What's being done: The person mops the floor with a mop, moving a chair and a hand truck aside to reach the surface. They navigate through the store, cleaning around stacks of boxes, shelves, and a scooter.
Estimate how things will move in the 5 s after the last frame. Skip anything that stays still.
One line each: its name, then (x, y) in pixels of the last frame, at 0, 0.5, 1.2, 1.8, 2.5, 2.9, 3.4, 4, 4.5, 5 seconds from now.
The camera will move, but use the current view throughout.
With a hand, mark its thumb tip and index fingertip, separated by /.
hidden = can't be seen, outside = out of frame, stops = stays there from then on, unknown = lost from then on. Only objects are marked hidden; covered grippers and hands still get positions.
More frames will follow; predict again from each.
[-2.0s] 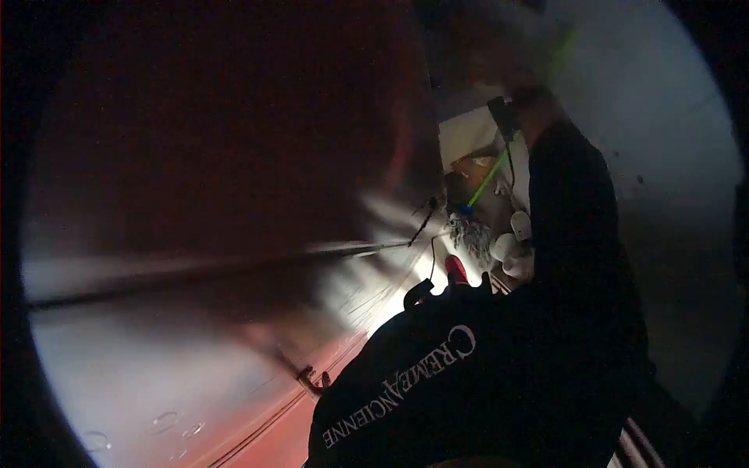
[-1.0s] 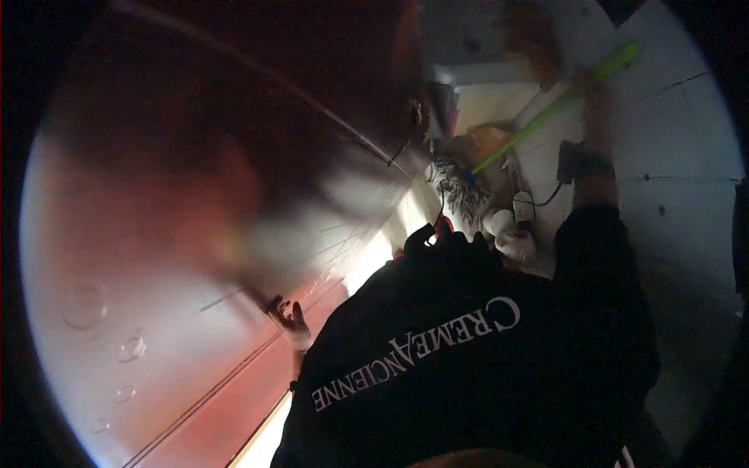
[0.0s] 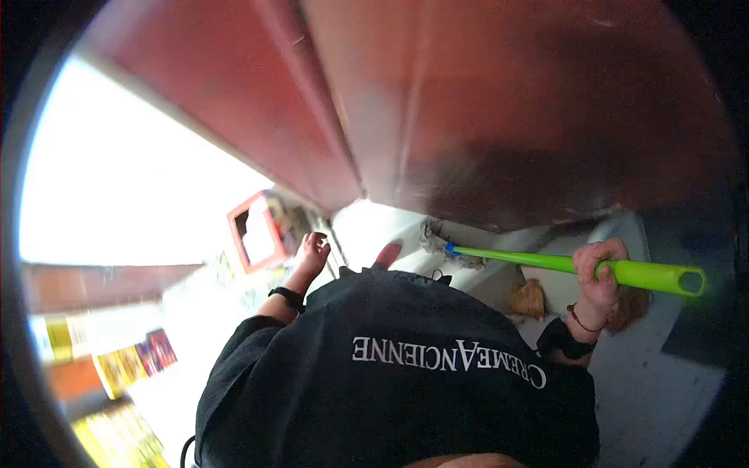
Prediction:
string mop with green handle: (515, 257) (391, 239) (226, 300) (157, 346) (144, 388) (165, 390) (173, 391) (184, 404) (192, 422) (178, 435)
left hand: (324, 249)/(320, 240) (273, 351)/(270, 348) (233, 400)/(232, 398) (246, 431)/(246, 431) (180, 421)/(180, 420) (163, 388)/(167, 386) (174, 378)/(182, 381) (188, 387)/(191, 387) (193, 403)/(196, 404) (169, 425)/(175, 425)
right hand: (604, 271)/(595, 261) (410, 196)/(405, 202) (144, 321)/(147, 320) (114, 368)/(114, 369) (135, 396)/(133, 394) (159, 394)/(160, 396) (170, 407)/(170, 394) (174, 412)/(171, 405) (175, 429)/(174, 426) (169, 436)/(167, 433)

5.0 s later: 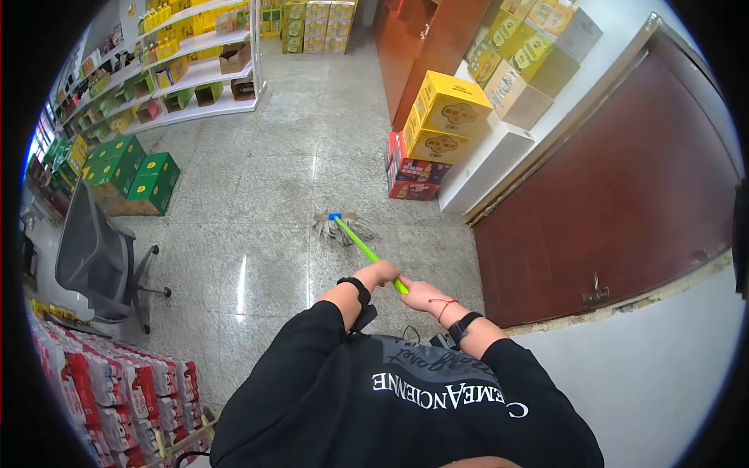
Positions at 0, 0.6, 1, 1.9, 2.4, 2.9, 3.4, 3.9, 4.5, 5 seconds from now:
string mop with green handle: (357, 241) (343, 169) (349, 110) (341, 60) (352, 45) (355, 34) (340, 22) (334, 17) (323, 14) (302, 10)
left hand: (402, 273)/(393, 280) (366, 191)/(361, 205) (355, 121)/(350, 137) (349, 75)/(345, 80) (358, 59)/(352, 62) (361, 45)/(356, 48) (349, 31)/(346, 34) (344, 24)/(342, 27) (333, 21)/(332, 23) (313, 14)/(313, 16)
right hand: (403, 297)/(401, 278) (352, 207)/(353, 209) (337, 140)/(340, 145) (345, 66)/(347, 70) (360, 49)/(362, 52) (366, 34)/(367, 38) (354, 22)/(355, 24) (351, 16)/(350, 18) (340, 11)/(338, 13) (319, 6)/(317, 8)

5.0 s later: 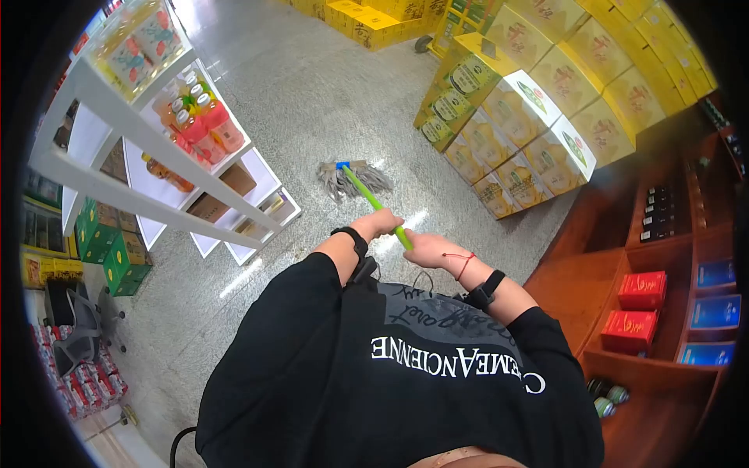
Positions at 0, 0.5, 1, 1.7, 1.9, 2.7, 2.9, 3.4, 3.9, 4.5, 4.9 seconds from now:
string mop with green handle: (364, 191) (389, 110) (402, 56) (373, 10) (368, 6) outside outside outside outside outside outside
left hand: (403, 223)/(392, 233) (424, 135)/(415, 144) (426, 76)/(420, 84) (395, 25)/(390, 32) (389, 20)/(384, 27) outside outside outside outside outside outside
right hand: (408, 253)/(409, 236) (435, 145)/(432, 134) (440, 71)/(435, 71) (399, 14)/(398, 15) (391, 5)/(390, 7) outside outside outside outside outside outside

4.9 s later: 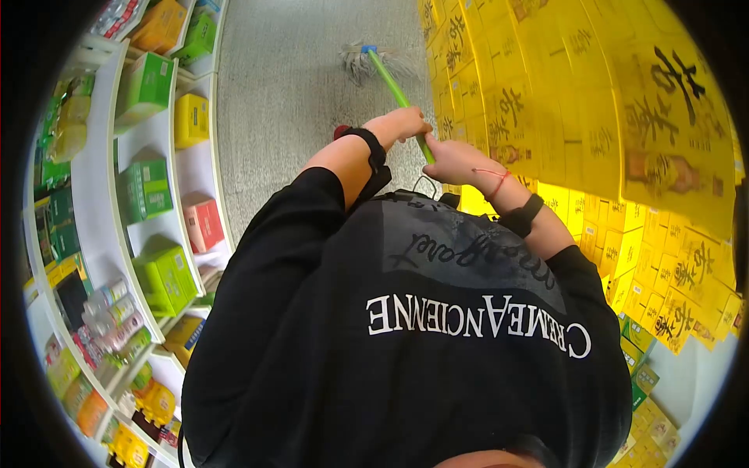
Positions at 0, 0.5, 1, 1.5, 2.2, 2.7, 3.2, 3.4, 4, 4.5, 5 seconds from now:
string mop with green handle: (390, 82) outside outside outside outside hidden hidden hidden hidden hidden hidden
left hand: (429, 131)/(425, 125) (403, 18)/(386, 22) outside outside outside outside unknown
right hand: (432, 166)/(434, 139) (387, 15)/(398, 3) outside outside unknown

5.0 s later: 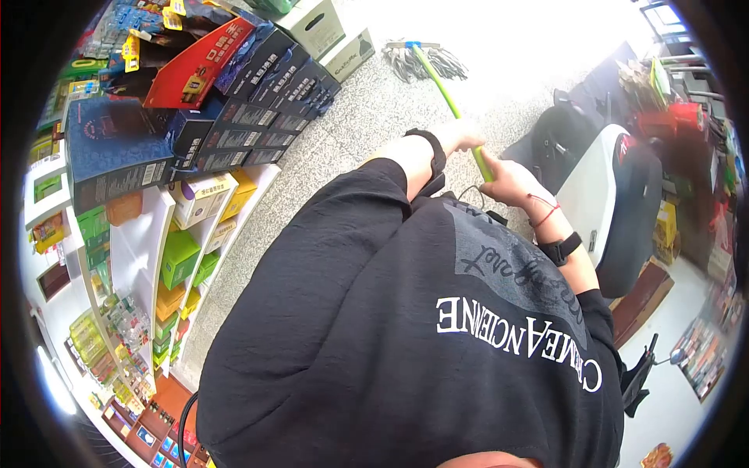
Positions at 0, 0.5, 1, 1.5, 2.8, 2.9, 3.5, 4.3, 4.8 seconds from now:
string mop with green handle: (439, 84) outside outside outside outside outside outside (144, 20) (120, 62)
left hand: (482, 143)/(470, 147) (495, 41)/(485, 48) outside outside outside outside outside (159, 11)/(166, 14) (135, 52)/(141, 53)
right hand: (490, 184)/(489, 162) (525, 56)/(513, 39) outside outside unknown

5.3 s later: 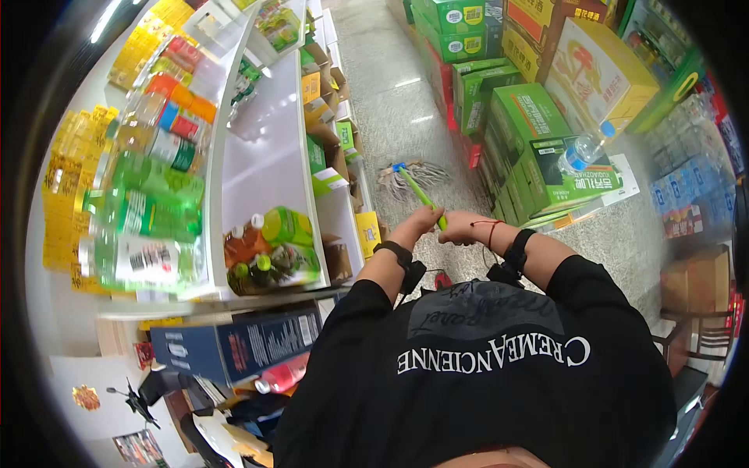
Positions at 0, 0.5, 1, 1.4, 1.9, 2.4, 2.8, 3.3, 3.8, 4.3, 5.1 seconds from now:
string mop with green handle: (415, 188) (396, 113) (388, 55) (376, 34) (359, 12) outside outside outside outside outside outside
left hand: (445, 211)/(436, 217) (414, 137)/(410, 146) (397, 78)/(399, 86) (388, 56)/(388, 58) (369, 30)/(370, 32) (359, 5)/(361, 6) (360, 0)/(362, 0) outside outside outside outside
right hand: (444, 244)/(455, 243) (405, 147)/(417, 147) (388, 61)/(396, 62) (381, 37)/(387, 42) (359, 15)/(365, 16) outside outside outside outside outside outside

